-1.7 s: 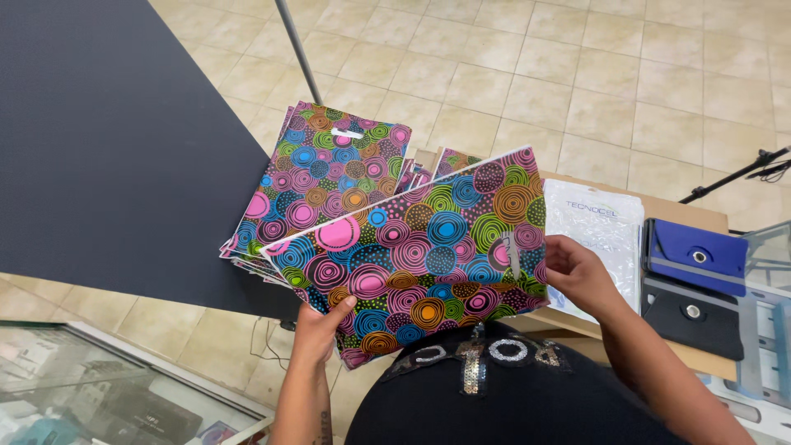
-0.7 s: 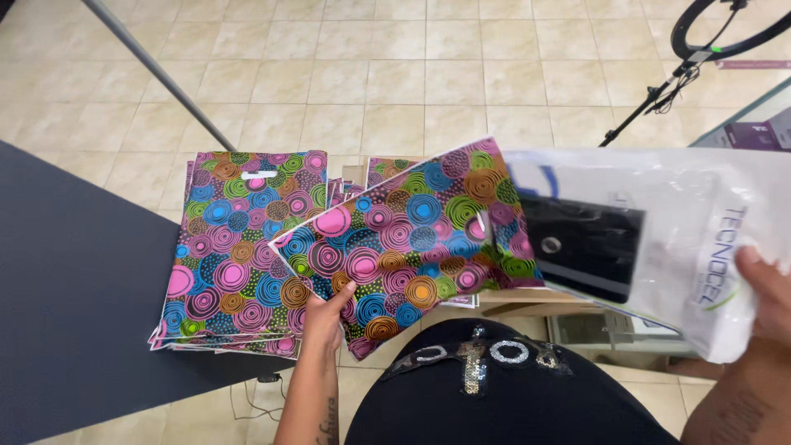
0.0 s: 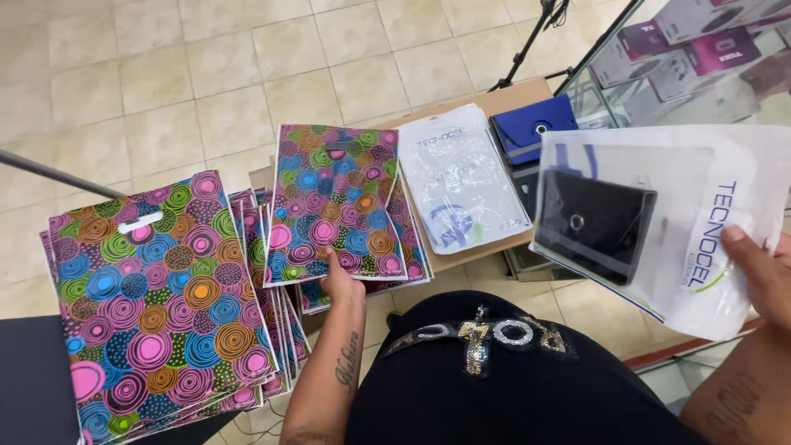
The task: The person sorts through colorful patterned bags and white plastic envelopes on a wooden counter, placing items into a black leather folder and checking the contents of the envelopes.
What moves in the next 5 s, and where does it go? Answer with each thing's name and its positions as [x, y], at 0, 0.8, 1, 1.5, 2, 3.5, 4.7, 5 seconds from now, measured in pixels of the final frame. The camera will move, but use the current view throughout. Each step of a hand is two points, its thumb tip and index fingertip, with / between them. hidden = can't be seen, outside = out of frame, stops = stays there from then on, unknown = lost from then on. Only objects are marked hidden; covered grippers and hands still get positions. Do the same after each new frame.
white Tecnocel plastic pouch: [655, 222] [616, 239] [617, 243] [636, 254] [618, 250] [522, 226] [389, 279] [380, 260]
black leather tablet case: [593, 227] [573, 245] [567, 254] [592, 257] [574, 260] [489, 248] [405, 265] [378, 271]
left hand: [329, 247]/[331, 267] [372, 225]/[372, 218] [402, 234]/[385, 207] [412, 235]/[398, 207] [423, 248]/[408, 198] [364, 276]/[339, 243] [410, 307]/[402, 330] [348, 294]/[358, 303]
right hand: [727, 230]/[712, 226] [673, 239]/[673, 268] [679, 250]/[672, 277] [686, 259]/[689, 290] [678, 257]/[674, 284] [548, 237]/[537, 238] [374, 301]/[396, 324] [420, 243]/[436, 270]

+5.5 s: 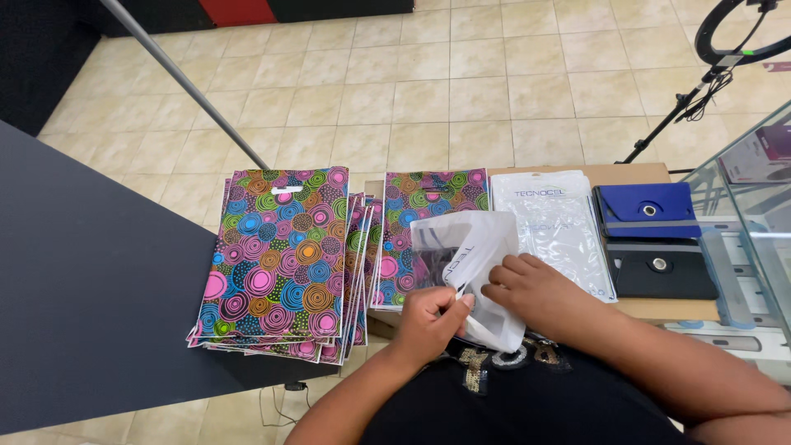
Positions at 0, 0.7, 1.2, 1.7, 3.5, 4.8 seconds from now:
white Tecnocel plastic pouch: [467, 274] [466, 277] [467, 276] [458, 273] [402, 223] [487, 317]
black leather tablet case: [439, 263] [427, 268] [448, 291] [518, 266] [658, 267] [658, 267]
left hand: [472, 295]/[460, 329] [475, 288]/[463, 321] [387, 270]/[339, 236] [374, 282]/[369, 275] [381, 283]/[366, 257] [372, 364]/[425, 346]
right hand: [508, 294]/[498, 292] [435, 283]/[428, 262] [463, 264]/[454, 231] [574, 242]/[569, 225] [623, 285]/[627, 283] [563, 360]/[539, 345]

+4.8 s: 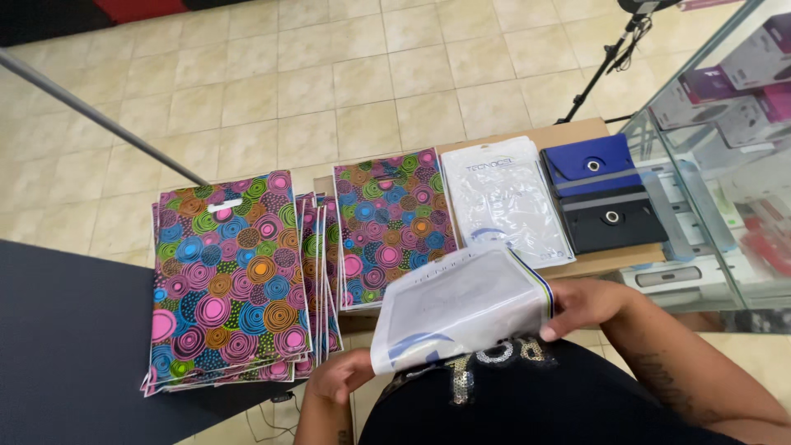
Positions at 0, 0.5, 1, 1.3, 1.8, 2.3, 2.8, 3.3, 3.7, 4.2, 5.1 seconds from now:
white Tecnocel plastic pouch: [460, 307] [405, 277] [386, 285] [395, 295] [394, 311] [387, 318] [394, 319] [398, 320] [408, 321] [406, 322] [408, 332]
left hand: [353, 377]/[404, 345] [391, 370]/[394, 336] [364, 357]/[360, 323] [369, 352]/[364, 320] [328, 337]/[332, 318] [321, 340]/[326, 324] [334, 343]/[337, 330] [352, 335]/[349, 329] [372, 332]/[369, 328] [380, 332]/[374, 326] [392, 335]/[386, 326]
right hand: [537, 336]/[512, 326] [489, 283]/[474, 279] [479, 308]/[465, 299] [475, 288]/[467, 281] [467, 276]/[470, 277] [459, 282]/[458, 283] [462, 279]/[460, 277] [458, 289]/[455, 286] [453, 305]/[445, 293] [447, 297]/[446, 289] [430, 314]/[428, 308]

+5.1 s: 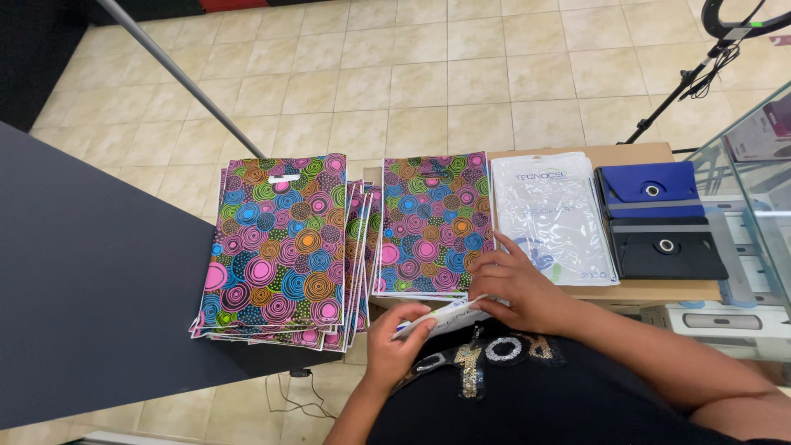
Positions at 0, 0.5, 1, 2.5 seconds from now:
white Tecnocel plastic pouch: [447, 318] [438, 318] [448, 313] [464, 231]
left hand: [431, 319]/[426, 310] [425, 318]/[420, 302] [427, 321]/[424, 311] [432, 286]/[430, 280]
right hand: [472, 304]/[471, 297] [446, 320]/[445, 307] [429, 322]/[432, 319] [533, 264]/[528, 246]

